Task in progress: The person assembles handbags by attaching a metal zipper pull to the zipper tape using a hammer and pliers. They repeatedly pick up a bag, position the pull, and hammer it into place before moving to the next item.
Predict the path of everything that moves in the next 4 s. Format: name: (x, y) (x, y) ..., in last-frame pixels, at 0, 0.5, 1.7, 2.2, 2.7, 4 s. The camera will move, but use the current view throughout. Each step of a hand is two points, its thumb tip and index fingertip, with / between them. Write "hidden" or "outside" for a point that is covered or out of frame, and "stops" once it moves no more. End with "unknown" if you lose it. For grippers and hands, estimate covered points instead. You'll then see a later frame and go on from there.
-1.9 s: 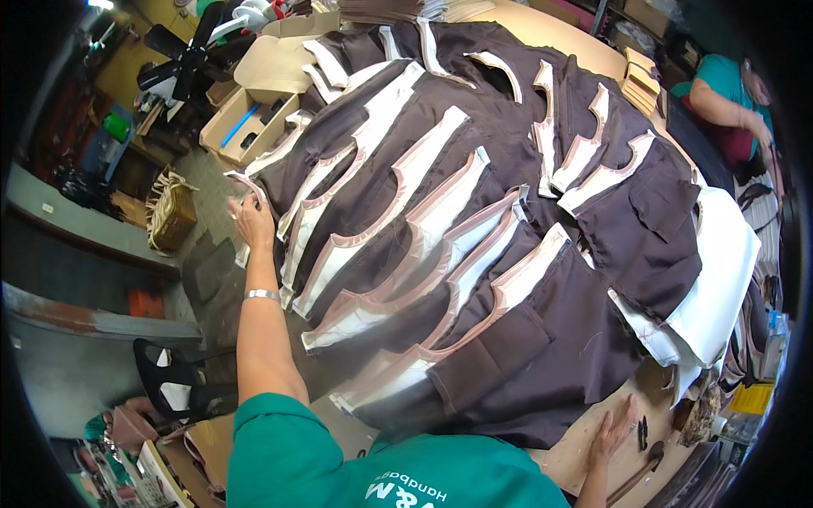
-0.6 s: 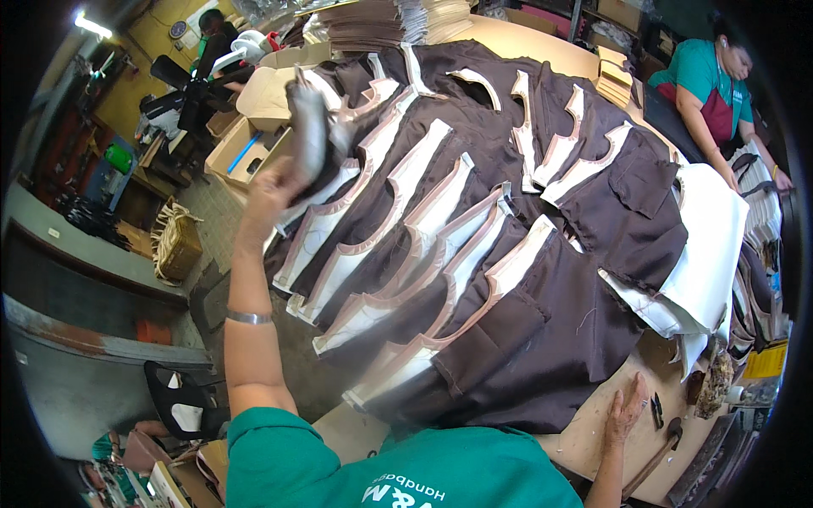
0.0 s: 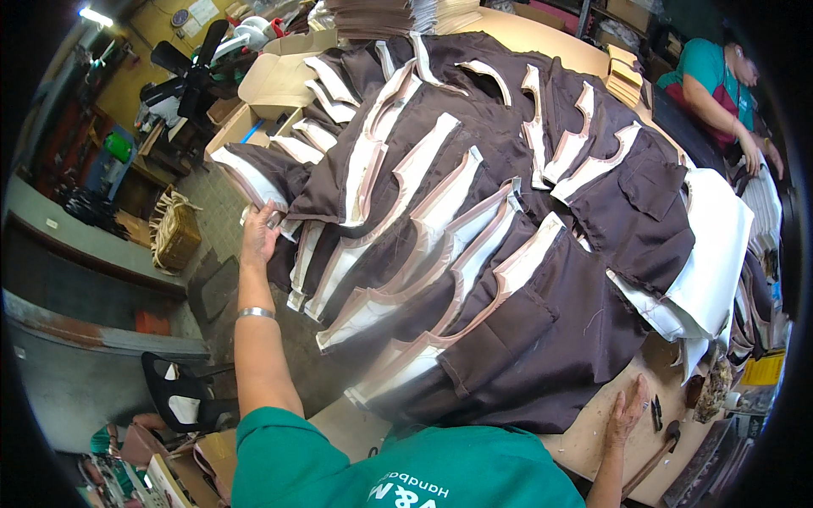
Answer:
brown bag lining with pink and white trim: (318, 171) (336, 166) (646, 241) (607, 348) (651, 348) (647, 348)
left hand: (267, 201)/(267, 197) (293, 179)/(294, 182) (662, 4)/(663, 14) (591, 354)/(591, 331) (646, 354)/(640, 347) (634, 386)/(640, 337)
right hand: (624, 395)/(642, 377) (625, 396)/(642, 377) (618, 393)/(643, 377) (650, 419)/(670, 404) (611, 407)/(663, 373) (637, 400)/(672, 368)

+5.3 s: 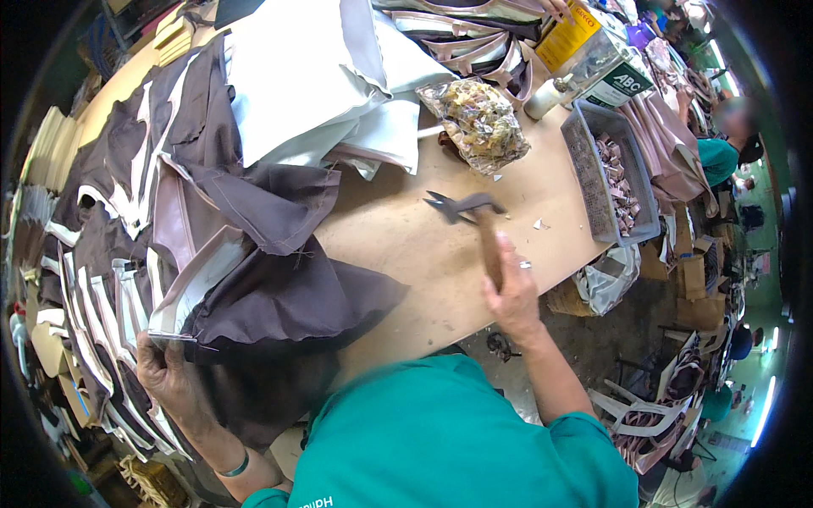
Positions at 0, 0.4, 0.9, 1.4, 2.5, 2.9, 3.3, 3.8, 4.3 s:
brown bag lining with pink and white trim: (260, 260) (269, 253) (277, 243) (270, 248) (252, 271) (264, 269) (257, 270) (264, 272) (264, 274)
hammer with wooden handle: (488, 237) (389, 251) stops
black thread snips: (445, 207) (445, 207) (445, 207) (445, 207) (445, 207) (445, 207) (443, 190) (447, 259) (412, 291)
left hand: (173, 334)/(168, 328) (197, 315)/(187, 310) (226, 288)/(214, 280) (250, 307)/(237, 297) (331, 302)/(338, 299) (340, 312)/(329, 304) (352, 334)/(341, 320) (359, 303)/(355, 289) (361, 299)/(361, 285)
right hand: (488, 279)/(504, 233) (497, 189)/(496, 177) (540, 232)/(541, 221) (484, 261)/(489, 229) (358, 297)/(343, 233) (369, 285)/(353, 239) (456, 207)/(452, 183) (452, 265)/(420, 241) (411, 269)/(387, 300)

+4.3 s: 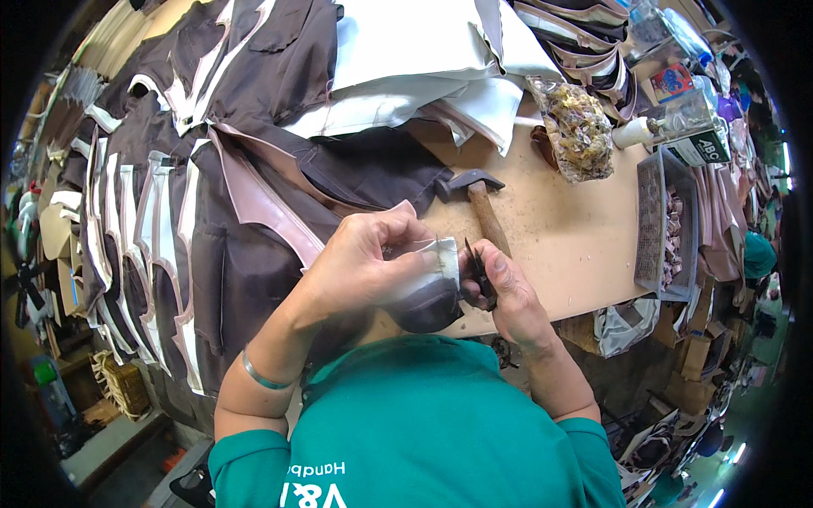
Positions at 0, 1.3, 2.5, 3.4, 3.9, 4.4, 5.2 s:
brown bag lining with pink and white trim: (333, 203) (336, 203) (338, 207) (341, 208) (346, 209) (345, 225) (345, 225)
black thread snips: (480, 271) (469, 271) (465, 277) (469, 298) (484, 291) (466, 278) (535, 239)
small white trim offcut: hidden hidden hidden (452, 258) (478, 250) (452, 255) (478, 269)
left hand: (432, 263)/(433, 248) (436, 261)/(437, 252) (434, 262)/(436, 252) (434, 275)/(441, 272) (435, 279)/(444, 270) (453, 281)/(449, 242) (408, 288)/(399, 277)
right hand: (494, 248)/(452, 271) (472, 262)/(455, 270) (465, 259)/(449, 270) (457, 263)/(447, 284) (479, 260)/(464, 271) (436, 293)/(471, 231) (526, 244)/(546, 210)

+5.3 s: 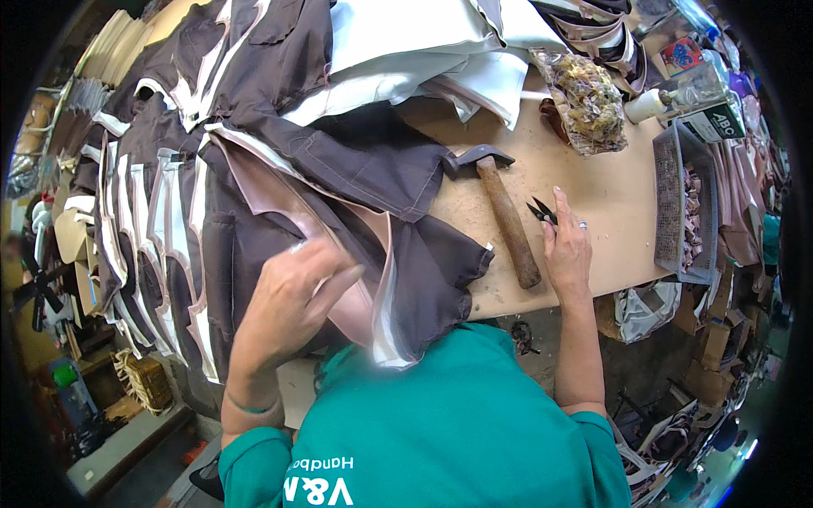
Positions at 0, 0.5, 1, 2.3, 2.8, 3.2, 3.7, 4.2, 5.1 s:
brown bag lining with pink and white trim: (356, 216) (332, 207) (326, 216) (328, 215) (331, 218) stops
black thread snips: (546, 215) (545, 234) stops
left hand: (352, 281)/(348, 272) (349, 319)/(350, 297) (398, 343)/(378, 307) (381, 320)/(368, 325) (395, 322)/(386, 336) (402, 346)/(385, 335) (381, 332)/(355, 325) (389, 334)/(369, 330) (372, 315)/(377, 325)
right hand: (545, 226)/(557, 192) (414, 263)/(374, 206) (407, 282)/(363, 228) (405, 285)/(364, 228) (410, 287)/(370, 230) (411, 289)/(376, 240) (411, 306)/(371, 260) (407, 292)/(361, 253) (410, 292)/(378, 237)

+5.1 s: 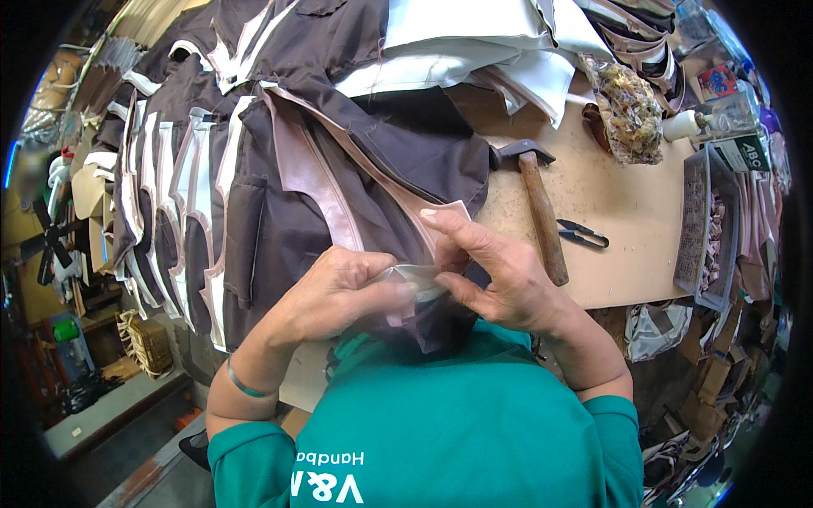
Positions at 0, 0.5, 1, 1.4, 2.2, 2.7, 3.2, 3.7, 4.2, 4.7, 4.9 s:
brown bag lining with pink and white trim: (379, 193) (379, 195) (379, 196) (382, 200) (387, 210) (388, 221) stops
left hand: (408, 293)/(409, 304) (414, 293)/(410, 288) (410, 291)/(409, 283) (402, 304)/(402, 287) (392, 317)/(404, 301) (398, 343)/(428, 326) (404, 342)/(414, 329) (412, 338)/(417, 330) (404, 325)/(407, 319) (392, 340)/(395, 328) (425, 349)/(421, 311)
right hand: (448, 274)/(429, 211) (458, 273)/(435, 221) (471, 275)/(440, 227) (474, 281)/(436, 242) (470, 290)/(445, 250) (438, 314)/(412, 275) (444, 326)/(403, 271) (442, 322)/(405, 252) (443, 320)/(407, 255) (464, 325)/(429, 250) (461, 326)/(421, 253)

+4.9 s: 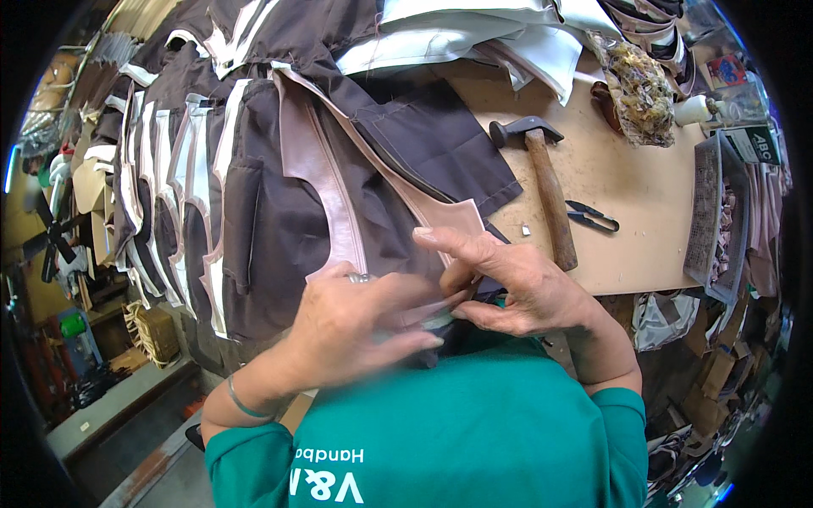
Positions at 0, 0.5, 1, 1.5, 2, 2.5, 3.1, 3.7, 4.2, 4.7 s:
brown bag lining with pink and white trim: (386, 201) (389, 201) (388, 203) (388, 202) (390, 200) (389, 199) (397, 200) (181, 216) (317, 159) (325, 172)
hammer with wooden handle: (549, 190) (549, 190) (549, 190) (549, 190) (549, 190) (549, 190) (549, 190) (547, 176) (595, 183) (595, 183)
left hand: (426, 335)/(422, 294) (412, 313)/(423, 299) (404, 319)/(424, 301) (407, 317)/(425, 303) (420, 297)/(413, 299) (410, 311)/(418, 296) (407, 328)/(406, 320) unknown
right hand: (464, 311)/(420, 231) (457, 297)/(426, 261) (452, 292)/(418, 245) (454, 298)/(418, 243) (453, 300)/(409, 237) (455, 294)/(402, 235) (469, 303)/(428, 260) (560, 218)/(573, 171) (485, 298)/(470, 267) (449, 309)/(425, 287)

